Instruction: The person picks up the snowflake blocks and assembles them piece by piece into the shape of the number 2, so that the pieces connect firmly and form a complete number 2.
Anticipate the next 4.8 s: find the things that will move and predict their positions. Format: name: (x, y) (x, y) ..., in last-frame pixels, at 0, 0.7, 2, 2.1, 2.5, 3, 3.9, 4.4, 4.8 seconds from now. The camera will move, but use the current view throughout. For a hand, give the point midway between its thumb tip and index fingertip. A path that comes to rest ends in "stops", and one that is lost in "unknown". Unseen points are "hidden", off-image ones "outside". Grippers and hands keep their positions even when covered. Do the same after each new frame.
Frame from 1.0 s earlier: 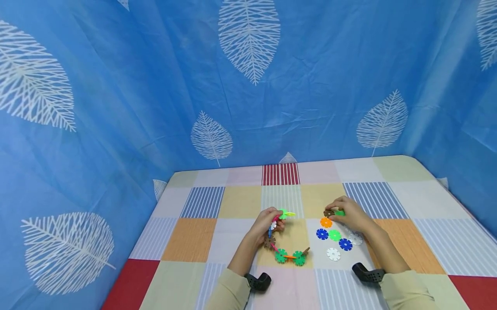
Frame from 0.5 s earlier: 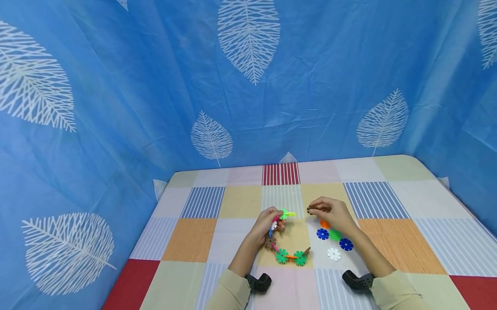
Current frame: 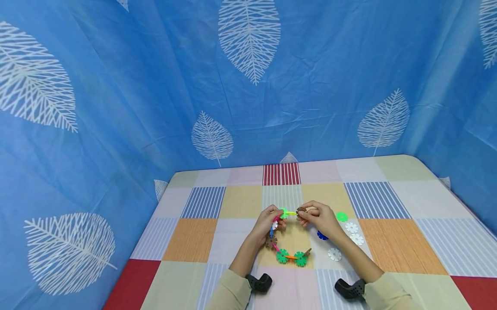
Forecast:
multicolored snowflake block chain: (275, 226) (275, 228) (275, 228) (275, 228) (274, 229) (272, 232) (265, 242) stops
brown snowflake block: (301, 212) (298, 214) (298, 212) (298, 212) (298, 213) (297, 216) (286, 225) stops
orange snowflake block: hidden hidden (309, 211) (308, 211) (307, 213) (306, 215) (295, 219) stops
blue snowflake block: (322, 235) (322, 235) (322, 235) (322, 235) (322, 235) (322, 235) (318, 220) (304, 218) (302, 218)
right hand: (302, 211) (300, 211) (311, 214) (310, 215) (310, 216) (308, 219) (317, 225) (307, 216) (305, 218)

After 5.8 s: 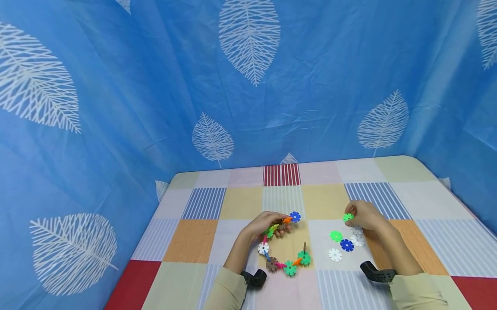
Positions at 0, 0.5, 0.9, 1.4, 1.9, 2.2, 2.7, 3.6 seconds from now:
light green snowflake block: (348, 217) (308, 215) (303, 218) (304, 220) (302, 218) (304, 219) (303, 218) (305, 215)
light green snowflake block: (335, 236) (335, 236) (335, 236) (334, 235) (333, 234) (323, 215) (311, 217) (312, 214)
right hand: (349, 220) (310, 217) (307, 220) (306, 222) (334, 238) (323, 218) (314, 215) (314, 212)

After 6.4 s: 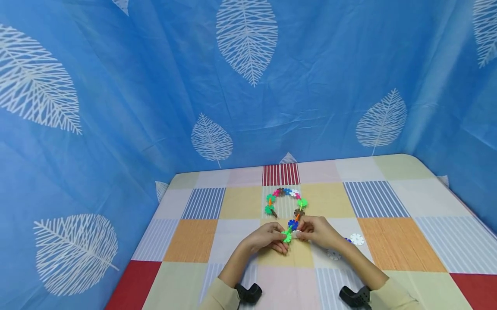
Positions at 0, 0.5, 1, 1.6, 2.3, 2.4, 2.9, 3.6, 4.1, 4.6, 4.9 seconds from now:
white snowflake block: (334, 254) (334, 254) (334, 254) (311, 234) (302, 234) (302, 234) (302, 235) (300, 238) (298, 243) (301, 240) (300, 239)
blue snowflake block: (348, 240) (348, 240) (348, 240) (348, 240) (348, 240) (348, 240) (348, 240) (348, 240) (347, 244) (312, 239) (311, 239)
right hand: (299, 235) (296, 238) (324, 240) (313, 235) (305, 234) (305, 234) (304, 235) (309, 236) (346, 245) (315, 240) (316, 241)

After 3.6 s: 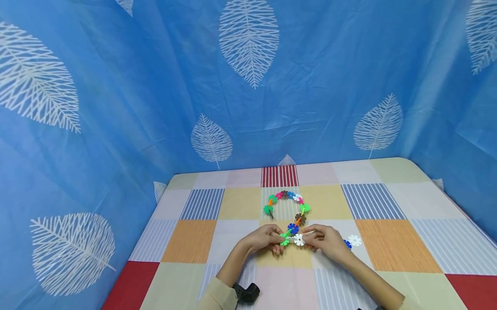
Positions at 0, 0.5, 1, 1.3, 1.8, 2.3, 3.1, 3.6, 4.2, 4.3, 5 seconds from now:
blue snowflake block: (347, 245) (346, 244) (311, 240) (310, 239) (308, 241) stops
white snowflake block: (354, 240) (354, 240) (354, 240) (354, 240) (354, 240) (355, 244) (357, 250) (317, 241) (313, 242) stops
left hand: (286, 241) (283, 244) (286, 243) (286, 240) (286, 241) (284, 243) (309, 245) stops
right hand: (308, 237) (344, 246) (314, 241) (315, 241) (311, 244) (327, 236) (353, 252) (314, 238) (309, 239) stops

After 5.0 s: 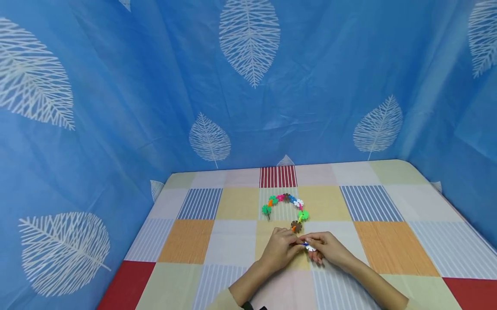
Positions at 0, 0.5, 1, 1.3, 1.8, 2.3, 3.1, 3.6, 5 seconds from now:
light green snowflake block: hidden (284, 243) (284, 238) (285, 235) (287, 237) (287, 236) (286, 236) (286, 237) (281, 233)
light green snowflake block: hidden (279, 249) (278, 244) (279, 240) (281, 243) (281, 242) (281, 242) (282, 242) (275, 238)
brown snowflake block: (269, 216) (269, 216) (272, 212) (274, 209) (274, 210) (274, 209) (274, 209) (274, 209) (278, 207)
left hand: (306, 247) (269, 211) (274, 204) (272, 205) (270, 208) (269, 209) (270, 212) (267, 200) (275, 202)
right hand: (304, 241) (314, 249) (313, 247) (313, 246) (315, 245) (316, 245) (317, 245) (294, 214) (278, 204)

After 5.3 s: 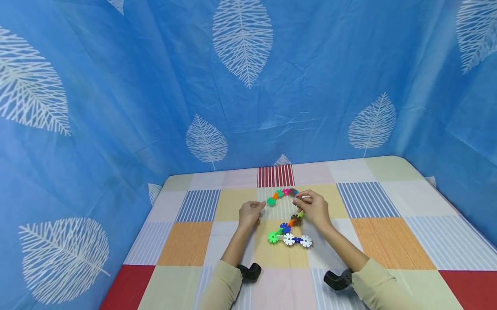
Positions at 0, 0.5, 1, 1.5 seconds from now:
brown snowflake block: (297, 202) (317, 233) (316, 237) hidden
left hand: (267, 204) (306, 235) (311, 242) unknown
right hand: (297, 200) (320, 231) (319, 239) unknown

